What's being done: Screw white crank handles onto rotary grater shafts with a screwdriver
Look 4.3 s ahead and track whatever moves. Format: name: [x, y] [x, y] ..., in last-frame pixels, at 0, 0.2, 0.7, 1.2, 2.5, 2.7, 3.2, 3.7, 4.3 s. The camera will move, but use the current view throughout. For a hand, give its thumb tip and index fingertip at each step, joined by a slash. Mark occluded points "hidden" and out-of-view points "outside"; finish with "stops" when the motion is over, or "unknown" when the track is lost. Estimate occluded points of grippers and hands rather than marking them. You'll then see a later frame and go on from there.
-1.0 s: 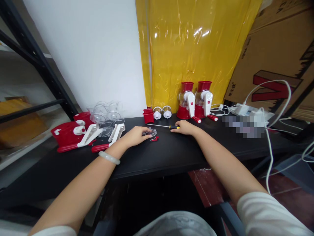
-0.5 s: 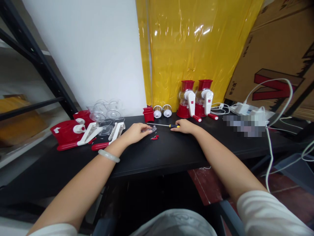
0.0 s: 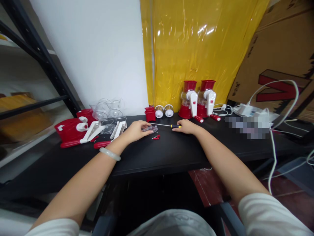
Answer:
clear plastic piece: [151, 128] [139, 119] [123, 120] [120, 122] [121, 122] [120, 120] [114, 123] [109, 127] [110, 127]
left hand: [153, 131]/[152, 126] [141, 123]/[139, 116] [124, 124]/[120, 115] [121, 129]/[122, 118] [126, 124]/[125, 125] [122, 124]/[121, 124] unknown

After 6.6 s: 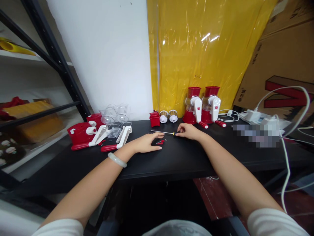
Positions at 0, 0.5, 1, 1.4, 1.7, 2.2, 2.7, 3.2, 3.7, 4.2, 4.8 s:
black and yellow screwdriver: [175, 134] [182, 134] [182, 134] [182, 134] [182, 134] [182, 134] [182, 134] [182, 134] [175, 133] [181, 133] [196, 133]
left hand: [161, 149]/[166, 136] [158, 144]/[162, 136] [154, 143]/[162, 136] [154, 143]/[163, 136] [156, 143]/[164, 133] [158, 143]/[164, 134] [158, 145]/[166, 133] [161, 146]/[167, 135] [161, 145]/[167, 142] [160, 145]/[166, 141] [160, 144]/[165, 141]
right hand: [176, 136]/[178, 133] [170, 136]/[167, 137] [169, 138]/[166, 140] [169, 139]/[164, 140] [168, 139]/[163, 139] [166, 139]/[162, 140] [166, 137]/[163, 137] [180, 123]/[179, 123] [178, 137]/[178, 132] [186, 138]/[185, 135] [194, 135]/[197, 131]

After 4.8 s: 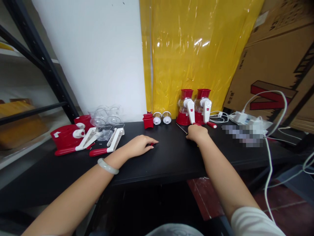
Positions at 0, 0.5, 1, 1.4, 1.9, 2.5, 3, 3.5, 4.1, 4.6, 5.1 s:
red rotary grater with clear housing: [184, 111] [183, 112] [183, 113] [183, 112] [181, 105] [170, 120] [163, 124] [166, 126] [164, 129] stops
red food pusher: [186, 94] [185, 93] [184, 93] [186, 92] [185, 83] [173, 96] [166, 96] [164, 99] [167, 103] [166, 105] [166, 106]
white crank handle with red grip: [191, 114] [191, 118] [190, 115] [191, 115] [189, 108] [184, 127] [172, 132] [163, 136] [147, 130] [143, 129] [143, 131]
left hand: [153, 147]/[158, 143] [150, 147]/[157, 143] [149, 147]/[156, 142] [148, 148]/[155, 142] [150, 144]/[155, 138] [153, 134]/[154, 121] [175, 116]/[164, 104] unknown
right hand: [187, 137]/[189, 133] [182, 103]/[192, 94] [178, 97]/[193, 92] [182, 96]/[194, 92] [180, 87]/[190, 83] [169, 98]/[178, 95] [160, 100]/[172, 100] [157, 101]/[173, 94] [159, 100]/[173, 102] [165, 112]/[172, 101] [163, 124]/[166, 110]

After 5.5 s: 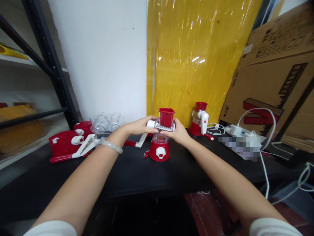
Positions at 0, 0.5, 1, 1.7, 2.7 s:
red food pusher: [166, 117] [166, 116] [167, 116] [145, 96] [152, 112]
left hand: [158, 132]/[160, 122] [157, 113]/[159, 107] [166, 112]/[165, 114] [140, 91]/[140, 94] [149, 109]/[147, 111]
right hand: [160, 133]/[167, 122] [191, 115]/[176, 120] [181, 122]/[173, 128] [177, 125]/[169, 129] [155, 112]/[155, 108]

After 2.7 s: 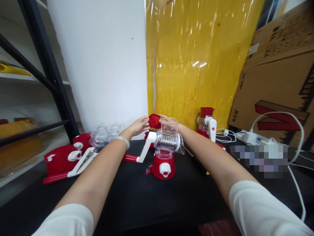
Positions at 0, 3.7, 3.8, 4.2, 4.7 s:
red food pusher: [155, 121] [149, 126] stops
left hand: [151, 118]/[149, 119] [148, 128]/[143, 120] [147, 126]/[141, 119] [150, 131]/[151, 132] [153, 143]/[152, 134]

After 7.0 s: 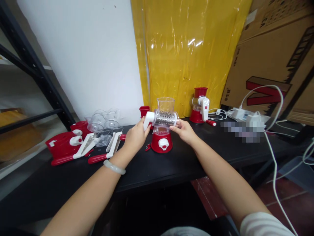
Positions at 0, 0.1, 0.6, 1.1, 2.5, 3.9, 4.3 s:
white crank handle with red grip: [146, 124] [146, 124] [145, 123] [145, 122] [146, 121] [146, 117] [147, 117]
left hand: [149, 127]/[146, 119] [148, 127]/[145, 120] [147, 125]/[146, 123] [147, 125]/[146, 122] [146, 126]/[145, 123] [151, 112]/[150, 117] [150, 112]/[149, 116]
right hand: [169, 128]/[168, 123] [168, 128]/[168, 123] [167, 128]/[166, 124] [166, 127]/[165, 124] [166, 128]/[167, 125] [169, 121]/[167, 119] [169, 121]/[167, 120]

